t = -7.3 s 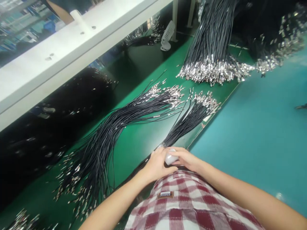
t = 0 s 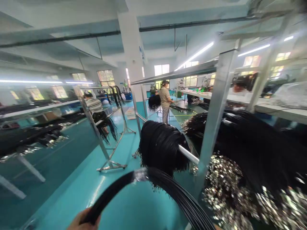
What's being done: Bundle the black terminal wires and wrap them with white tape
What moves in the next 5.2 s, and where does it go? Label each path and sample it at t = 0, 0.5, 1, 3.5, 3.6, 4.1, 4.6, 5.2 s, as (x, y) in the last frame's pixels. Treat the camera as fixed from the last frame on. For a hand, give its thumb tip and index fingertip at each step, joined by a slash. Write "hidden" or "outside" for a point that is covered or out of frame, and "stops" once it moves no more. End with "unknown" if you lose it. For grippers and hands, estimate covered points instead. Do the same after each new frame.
black terminal wire bundle: hidden (100, 102) (139, 104) hidden hidden hidden hidden hidden

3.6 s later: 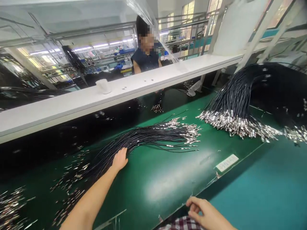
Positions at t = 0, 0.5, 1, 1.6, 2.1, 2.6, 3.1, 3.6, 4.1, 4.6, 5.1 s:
black terminal wire bundle: hidden (155, 171) (165, 164) (179, 173) (184, 180) (192, 178) (193, 172) (186, 170) (187, 175) (193, 171) (192, 174)
left hand: (126, 159)/(128, 149) (146, 174)/(149, 165) (192, 162)/(194, 162) (202, 162)/(197, 165) (176, 155)/(178, 155) (200, 143)/(202, 144) (203, 159)/(200, 161) (212, 161)/(207, 165) (178, 148)/(180, 146) (186, 153)/(186, 154) (193, 162)/(190, 165)
right hand: (193, 215)/(187, 210) (198, 157)/(194, 152) (210, 161)/(208, 161) (203, 159)/(201, 160) (209, 159)/(209, 168) (211, 159)/(217, 173) (212, 155)/(209, 156) (211, 156)/(203, 159) (210, 158)/(208, 165) (211, 158)/(208, 158) (207, 151)/(202, 153)

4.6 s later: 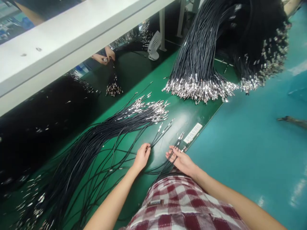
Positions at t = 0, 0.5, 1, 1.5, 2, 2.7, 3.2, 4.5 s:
black terminal wire bundle: (156, 171) (154, 177) (140, 180) (136, 173) (135, 174) (146, 172) (139, 175) (136, 172)
left hand: (150, 148)/(151, 148) (155, 162)/(154, 162) (164, 161)/(164, 164) (158, 160)/(160, 165) (161, 168)/(158, 174) (137, 135)/(140, 134) (167, 170)/(170, 173) (151, 175)/(151, 180)
right hand: (173, 148)/(171, 148) (167, 146)/(164, 146) (168, 152)/(168, 156) (169, 145)/(166, 146) unknown

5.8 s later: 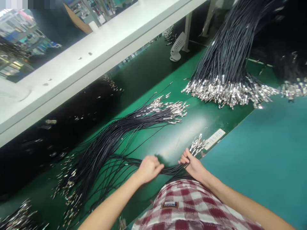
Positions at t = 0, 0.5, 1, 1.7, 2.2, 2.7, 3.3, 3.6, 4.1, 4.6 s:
black terminal wire bundle: (161, 171) (156, 167) (146, 168) (146, 167) (154, 166) (157, 168) (154, 165) stops
left hand: (160, 161)/(159, 165) (160, 142)/(160, 143) (163, 170)/(163, 173) (169, 156)/(167, 158) (140, 124)/(140, 125) (151, 142)/(151, 143) (168, 174)/(166, 174) (178, 163)/(179, 164) (182, 152)/(185, 152) (155, 134)/(152, 124)
right hand: (183, 148)/(185, 156) (183, 146)/(185, 153) (180, 151)/(179, 149) (184, 153)/(184, 163) (185, 149)/(185, 159) (185, 150)/(181, 153) (186, 151)/(182, 152) (187, 151)/(182, 151) (184, 153)/(181, 153) (184, 149)/(183, 153)

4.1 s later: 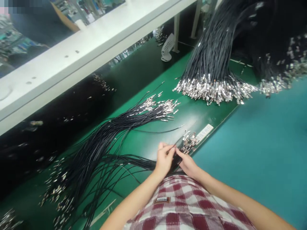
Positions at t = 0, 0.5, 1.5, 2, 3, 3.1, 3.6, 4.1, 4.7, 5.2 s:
black terminal wire bundle: (148, 164) (148, 164) (150, 163) (152, 163) (150, 163) (150, 164) (148, 164) (156, 162) (146, 163) (148, 161)
left hand: (174, 147)/(176, 147) (148, 132)/(145, 123) (156, 174)/(158, 177) (156, 146)/(156, 142) (130, 124)/(132, 123) (132, 123)/(133, 121) (132, 120)/(133, 120) (154, 153)/(155, 158) (173, 154)/(177, 156) (137, 119)/(138, 120)
right hand: (176, 148)/(173, 149) (175, 145)/(175, 149) (175, 144)/(172, 142) (176, 143)/(175, 147) (174, 142)/(174, 145) (174, 142)/(174, 146) (175, 144)/(175, 148) (175, 143)/(172, 142) (172, 148)/(171, 148) (174, 142)/(173, 148)

